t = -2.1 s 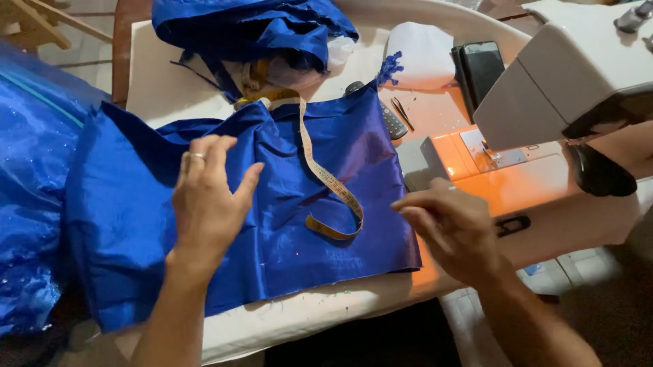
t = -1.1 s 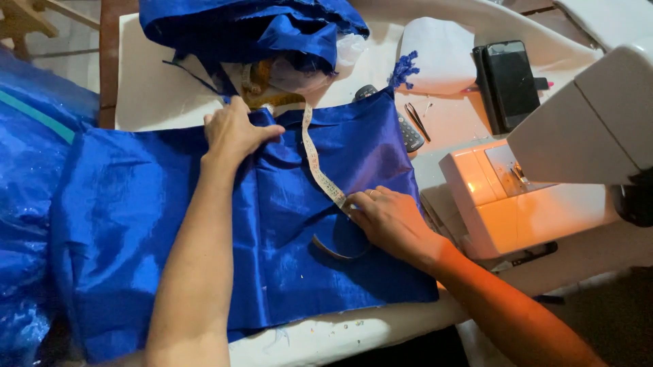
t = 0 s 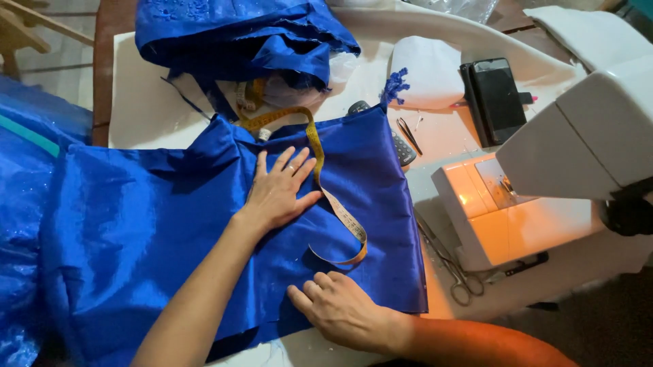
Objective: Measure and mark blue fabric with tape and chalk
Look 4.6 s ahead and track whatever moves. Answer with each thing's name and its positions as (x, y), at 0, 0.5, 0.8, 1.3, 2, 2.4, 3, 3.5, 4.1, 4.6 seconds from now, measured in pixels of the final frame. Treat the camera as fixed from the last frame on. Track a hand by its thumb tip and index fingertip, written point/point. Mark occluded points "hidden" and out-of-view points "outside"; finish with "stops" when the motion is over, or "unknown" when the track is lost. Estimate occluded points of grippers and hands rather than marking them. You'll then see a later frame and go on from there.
blue satin bodice: (233, 234) (226, 229) (234, 214) (224, 241) stops
yellow and white tape measure: (319, 165) (319, 165) (319, 165) (319, 165) (300, 196) (282, 193) (279, 194) (284, 194) (271, 190) (278, 184)
left hand: (320, 192)/(314, 159) (323, 224)/(302, 180) (326, 273)/(312, 218) (243, 328)/(250, 307) (247, 346)/(248, 331) (270, 327)/(244, 278) (161, 350)/(131, 337) (241, 316)/(228, 307) (218, 297)/(218, 299) (219, 305)/(227, 300)
right hand: (309, 304)/(292, 289) (315, 319)/(315, 305) (348, 302)/(358, 295) (349, 273)/(340, 250) (297, 272)/(297, 274) (286, 275)/(281, 278) (244, 290)/(247, 294) (261, 292)/(254, 290) (245, 302)/(257, 281) (235, 272)/(244, 260)

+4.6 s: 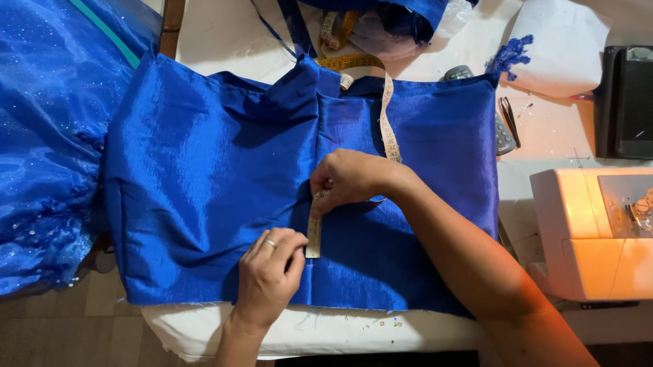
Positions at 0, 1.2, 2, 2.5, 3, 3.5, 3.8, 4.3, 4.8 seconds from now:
white tailor's chalk: hidden hidden hidden hidden hidden hidden hidden (342, 181) (328, 220)
left hand: (295, 243)/(305, 241) (308, 246)/(309, 238) (296, 244)/(306, 240) (307, 249)/(308, 238) (308, 254)/(309, 241) (308, 256)/(309, 239) (310, 257)/(313, 245) stops
right hand: (314, 215)/(324, 206) (313, 219)/(323, 210) (316, 219)/(316, 210) (312, 220)/(315, 211) (309, 220)/(313, 209) (307, 218)/(316, 208) (309, 218)/(317, 206) (347, 180)/(329, 181) (327, 223)/(330, 218)

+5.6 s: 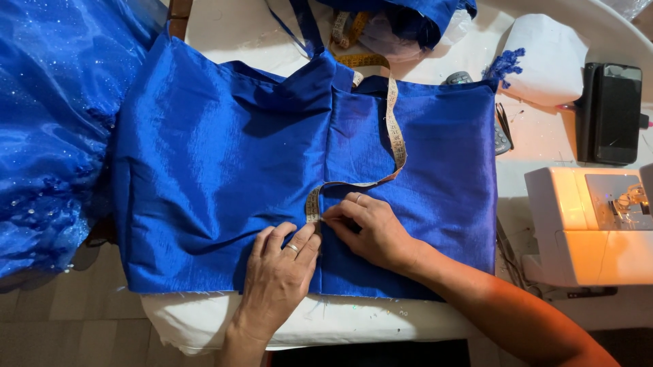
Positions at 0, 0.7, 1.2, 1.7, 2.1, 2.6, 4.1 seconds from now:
blue satin bodice: (311, 178) (311, 178) (311, 178) (311, 178) (311, 178) (311, 178) (273, 164)
yellow and white tape measure: (395, 137) (401, 138) (404, 139) (408, 141) (422, 145) (470, 149) (470, 149)
white tailor's chalk: (324, 218) hidden hidden hidden (395, 181) (516, 255) hidden
left hand: (315, 250)/(319, 235) (314, 251)/(319, 235) (314, 250)/(320, 234) (316, 252)/(322, 236) (318, 248)/(325, 234) (303, 231)/(305, 218) (185, 181)/(186, 176)
right hand: (328, 220)/(327, 217) (326, 220)/(327, 220) (328, 220)/(327, 219) (330, 221)/(326, 219) (398, 188)/(388, 171) (524, 255)/(508, 244) (483, 244)/(474, 231)

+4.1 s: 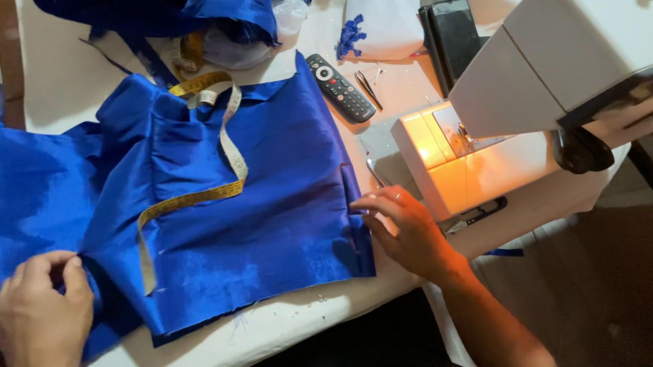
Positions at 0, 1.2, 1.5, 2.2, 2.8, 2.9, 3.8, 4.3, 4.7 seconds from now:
blue satin bodice: (168, 209) (176, 224) (167, 212) stops
yellow and white tape measure: (233, 153) (233, 153) (233, 153) (231, 161) (243, 162) (246, 163) (230, 165) stops
left hand: (70, 263)/(70, 257) (153, 216)/(121, 215) (127, 244)/(101, 226) (238, 230)/(248, 222) (344, 236)/(342, 244) (353, 240)/(349, 242) (350, 236)/(352, 238) stops
right hand: (365, 216)/(354, 207) (340, 277)/(310, 205) (336, 261)/(327, 237) (376, 277)/(368, 254) (364, 285)/(368, 276) (364, 286)/(371, 279) (353, 277)/(362, 263) (352, 276)/(363, 261) (352, 275)/(356, 256)

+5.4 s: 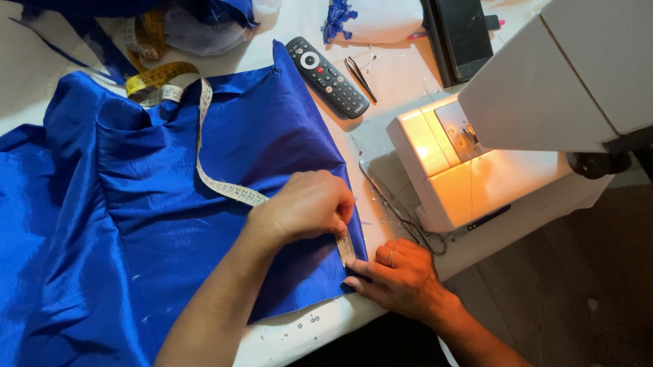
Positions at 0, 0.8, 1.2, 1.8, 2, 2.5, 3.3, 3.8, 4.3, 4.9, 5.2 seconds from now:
yellow and white tape measure: (201, 171) (238, 159) (252, 155) (256, 152) (262, 150) (261, 151) (261, 149) (262, 149) (259, 149) (253, 155) (249, 155)
left hand: (339, 231)/(341, 225) (326, 149)/(326, 161) (349, 155)/(354, 154) (326, 290)/(302, 229) (319, 300)/(295, 231) (177, 286)/(143, 255) (221, 295)/(197, 252) (324, 306)/(345, 289) (339, 287)/(358, 258) (336, 281)/(351, 263) (340, 274)/(348, 265)
right hand: (344, 279)/(348, 263) (346, 282)/(351, 265) (344, 282)/(350, 267) (349, 280)/(353, 265) (351, 276)/(355, 263) (350, 276)/(354, 262) (351, 278)/(355, 260) (352, 276)/(356, 260) (357, 279)/(359, 265) (374, 240)/(363, 233) (362, 239)/(352, 232)

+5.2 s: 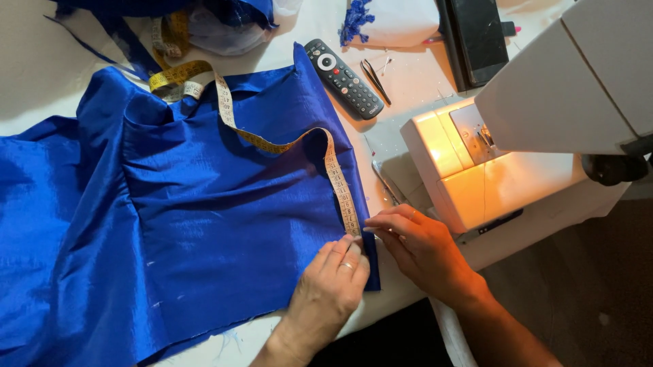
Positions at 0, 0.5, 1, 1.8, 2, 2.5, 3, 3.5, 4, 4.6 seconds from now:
yellow and white tape measure: (271, 147) (281, 141) (283, 143) (239, 199) (236, 193) stops
white tailor's chalk: (369, 229) (404, 235) hidden hidden hidden hidden hidden hidden (380, 215) (348, 222)
left hand: (357, 263)/(364, 255) (337, 266)/(338, 268) (372, 280)/(364, 288) (351, 321)/(354, 326) (386, 323)/(358, 321) (362, 286)/(357, 273) (358, 289)/(358, 269) (355, 284)/(357, 269) (348, 278)/(360, 262) (342, 285)/(363, 260)
right hand: (378, 230)/(369, 223) (404, 242)/(396, 234) (372, 286)/(368, 267) (353, 243)/(347, 233) (344, 238)/(349, 234) (345, 235)/(352, 232) (342, 235)/(354, 234) (343, 235)/(356, 233) (368, 230)/(363, 211) (354, 221)/(350, 221)

